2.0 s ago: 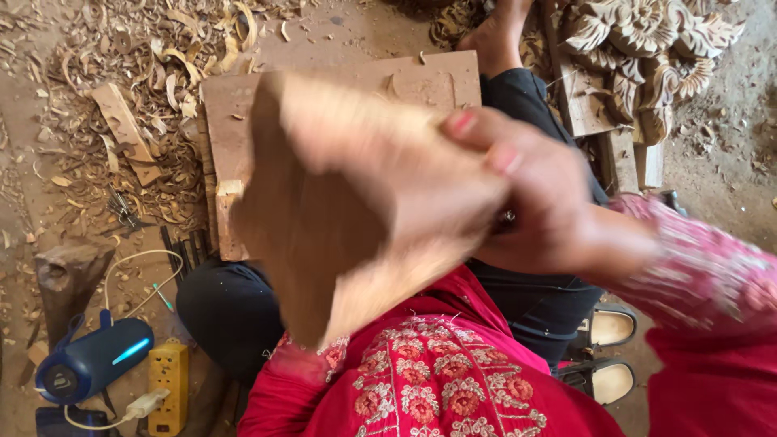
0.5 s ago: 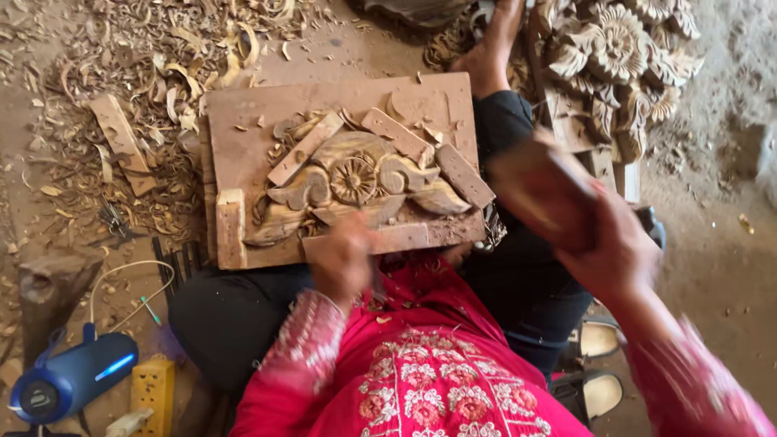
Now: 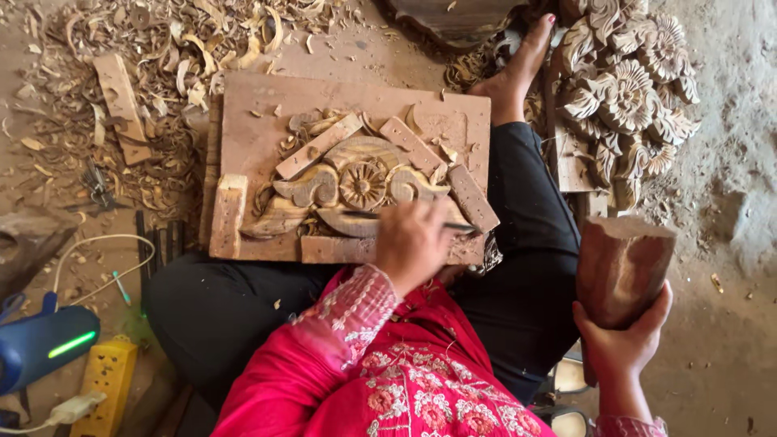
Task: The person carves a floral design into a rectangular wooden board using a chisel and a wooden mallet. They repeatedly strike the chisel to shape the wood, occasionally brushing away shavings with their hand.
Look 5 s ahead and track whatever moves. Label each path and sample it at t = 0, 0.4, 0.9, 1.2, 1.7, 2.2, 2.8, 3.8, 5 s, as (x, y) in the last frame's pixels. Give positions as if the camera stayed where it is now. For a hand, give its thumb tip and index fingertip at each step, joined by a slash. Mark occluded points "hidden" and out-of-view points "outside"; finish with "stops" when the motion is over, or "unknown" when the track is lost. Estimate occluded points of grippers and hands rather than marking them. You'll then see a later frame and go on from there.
wooden mallet: (622, 273) (615, 270) (615, 271) (620, 270) (621, 269) (624, 270) (638, 269) (621, 238) (625, 231)
steel carving chisel: (410, 221) (383, 193) (348, 143) (282, 165) (350, 171) (412, 188) (442, 206) (441, 200) (441, 196)
left hand: (453, 227)/(445, 205) (416, 188)/(412, 169) (367, 129)/(362, 131) (335, 140)/(320, 134) (356, 174)/(345, 184) (400, 198)/(414, 190) (481, 213)/(462, 209) (481, 208)/(464, 205) (476, 200)/(459, 200)
right hand: (578, 304)/(666, 284) (574, 302)/(660, 279) (573, 303)/(662, 281) (574, 301)/(665, 280) (575, 302)/(667, 282) (578, 301)/(668, 282) (589, 301)/(683, 284) (565, 295)/(677, 241) (556, 293)/(651, 234)

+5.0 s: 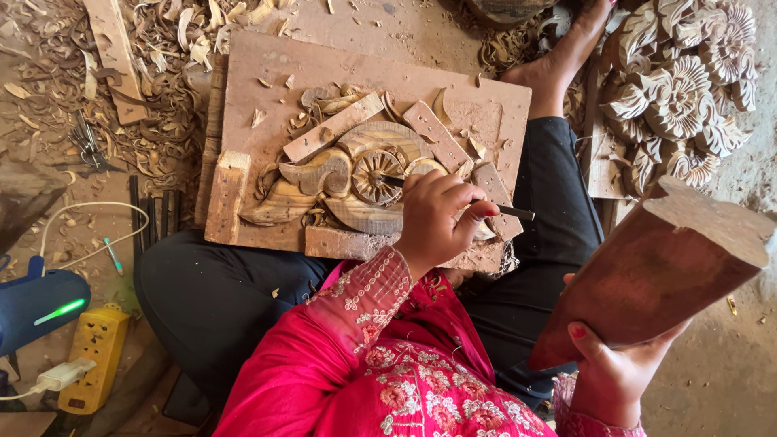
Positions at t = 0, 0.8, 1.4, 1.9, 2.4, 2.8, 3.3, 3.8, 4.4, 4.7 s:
wooden mallet: (662, 269) (601, 224) (572, 181) (560, 145) (570, 166) (555, 192) (535, 177) (227, 157) (355, 118) (415, 103)
steel carving chisel: (459, 198) (451, 183) (443, 176) (433, 165) (334, 161) (294, 182) (304, 185) hidden hidden hidden
left hand: (499, 209)/(478, 204) (488, 190)/(469, 189) (479, 174)/(461, 173) (459, 160)/(450, 165) (346, 164)/(351, 161) (328, 175)/(316, 174) (337, 176)/(325, 175) (338, 183)/(338, 172) (365, 175)/(363, 160) (380, 168)/(374, 149)
right hand: (571, 324)/(689, 276) (524, 289)/(643, 217) (526, 269)/(648, 169) (521, 255)/(653, 126) (524, 260)/(637, 155) (517, 267)/(613, 182) (507, 259)/(605, 160) (308, 170)/(211, 136) (449, 136)/(376, 122) (482, 134)/(461, 87)

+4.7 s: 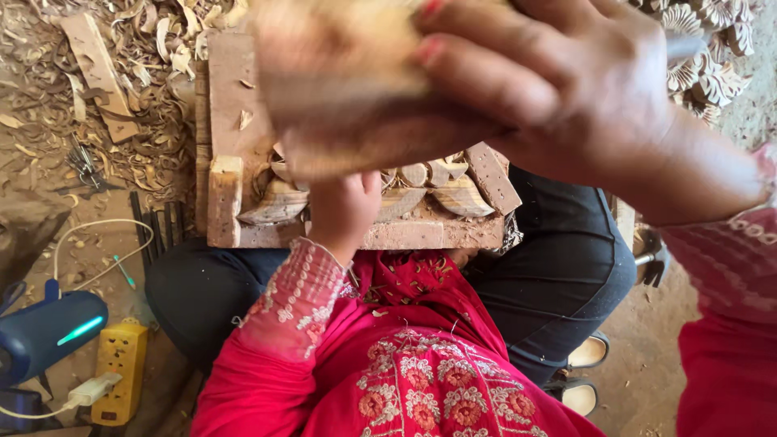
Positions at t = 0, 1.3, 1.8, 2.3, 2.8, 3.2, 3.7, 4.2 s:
wooden mallet: (382, 85) (522, 106) (494, 91) (446, 44) (467, 59) (461, 72) (489, 197) (489, 206)
steel carving chisel: hidden (352, 88) (360, 91) (370, 97) (384, 122) (379, 131) (328, 233) (379, 241)
left hand: (374, 161)/(366, 144) (367, 128)/(362, 119) (376, 133)/(368, 126) (379, 139)/(374, 129) (388, 150)/(379, 134) (386, 151)/(377, 144) (372, 214)/(354, 201) (389, 209)/(383, 203)
right hand: (454, 108)/(421, 61) (521, 172)/(594, 86) (501, 159)/(581, 68) (507, 91)/(518, 8) (513, 100)/(532, 19) (525, 116)/(520, 42) (499, 248)/(535, 176) (495, 261)/(532, 193)

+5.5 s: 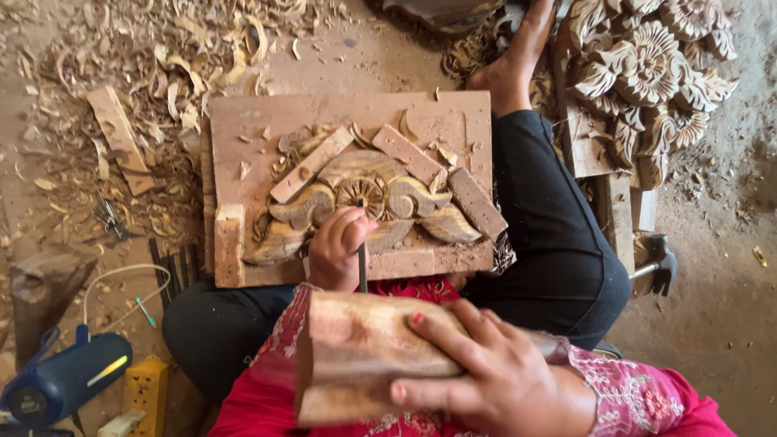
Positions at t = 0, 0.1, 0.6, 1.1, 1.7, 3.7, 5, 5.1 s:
wooden mallet: (388, 358) (383, 371) (406, 311) (504, 279) (623, 281) hidden (652, 266) (654, 265)
steel carving chisel: (362, 255) (359, 253) (312, 193) (358, 257) (488, 256) hidden hidden hidden
left hand: (375, 220)/(362, 224) (375, 219)/(360, 224) (336, 192)/(333, 192) (380, 254)/(372, 230) (488, 270)/(497, 244) (223, 286)/(231, 289) (451, 188)/(449, 179) (453, 189)/(448, 183)
right hand: (437, 397)/(392, 398) (442, 408)/(394, 411) (451, 358)/(439, 325) (505, 334)/(537, 267) (578, 320)/(677, 285) unknown

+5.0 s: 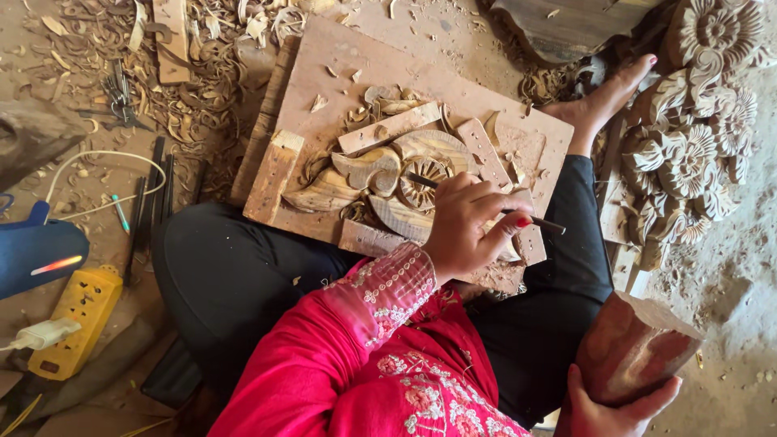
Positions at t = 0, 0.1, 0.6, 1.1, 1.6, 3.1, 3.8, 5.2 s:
wooden mallet: (634, 352) (636, 352) (632, 348) (613, 245) (637, 264) (669, 295) (629, 187) (481, 58)
thin dark carving chisel: (488, 204) (487, 205) (481, 206) (468, 205) (386, 178) (480, 197) (465, 141) (402, 104)
left hand: (526, 222)/(521, 210) (526, 224)/(516, 214) (517, 223)/(505, 217) (497, 216)/(481, 214) (473, 222)/(457, 220) (524, 202)/(489, 214) (485, 141)/(483, 153) (402, 148)/(392, 139)
right hand: (575, 371)/(676, 386) (575, 371)/(676, 386) (576, 372)/(682, 377) (544, 320)/(646, 246) (556, 334)/(693, 263) (679, 331)/(718, 259) (576, 269)/(685, 157) (530, 123)/(584, 34)

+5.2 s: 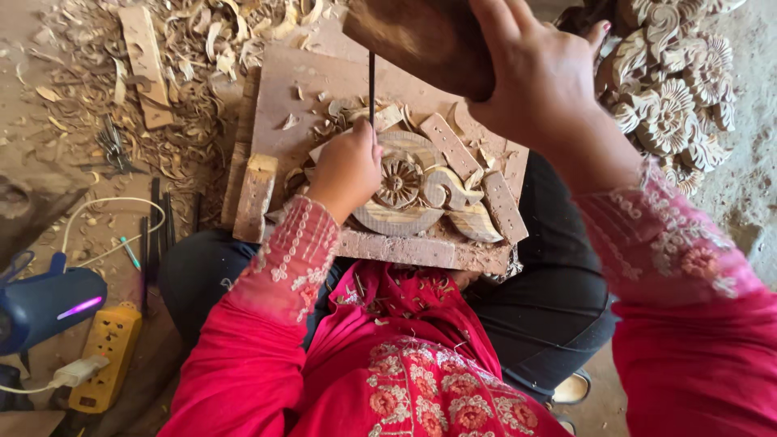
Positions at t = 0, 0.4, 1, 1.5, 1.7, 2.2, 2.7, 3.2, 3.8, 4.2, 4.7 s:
wooden mallet: (425, 42) (509, 97) (602, 154) (480, 161) (507, 185) (496, 217) (515, 204) (471, 151) (544, 191) (663, 189) (471, 115)
thin dark carving chisel: (371, 103) (315, 117) (381, 155) (369, 159) (397, 170) (334, 153) (379, 168) (368, 157) (355, 143) (408, 146) (376, 122)
left hand: (379, 144)/(369, 137) (364, 139)/(354, 137) (388, 159)/(381, 156) (377, 171)/(373, 175) (387, 166)/(387, 165) (365, 154)/(356, 153) (395, 153)/(386, 154) (398, 155)/(387, 128) (370, 153)/(365, 151) (394, 147)/(378, 155) (377, 128)/(368, 128)
right hand: (486, 92)/outside (495, 171)/(568, 76) (557, 243)/(678, 157) (496, 264)/(543, 153) (496, 254)/(555, 168) (490, 270)/(545, 201) (502, 261)/(576, 181) (471, 260)/(509, 144) (526, 267)/(593, 175) (573, 299)/(719, 189) (476, 228)/(529, 106)

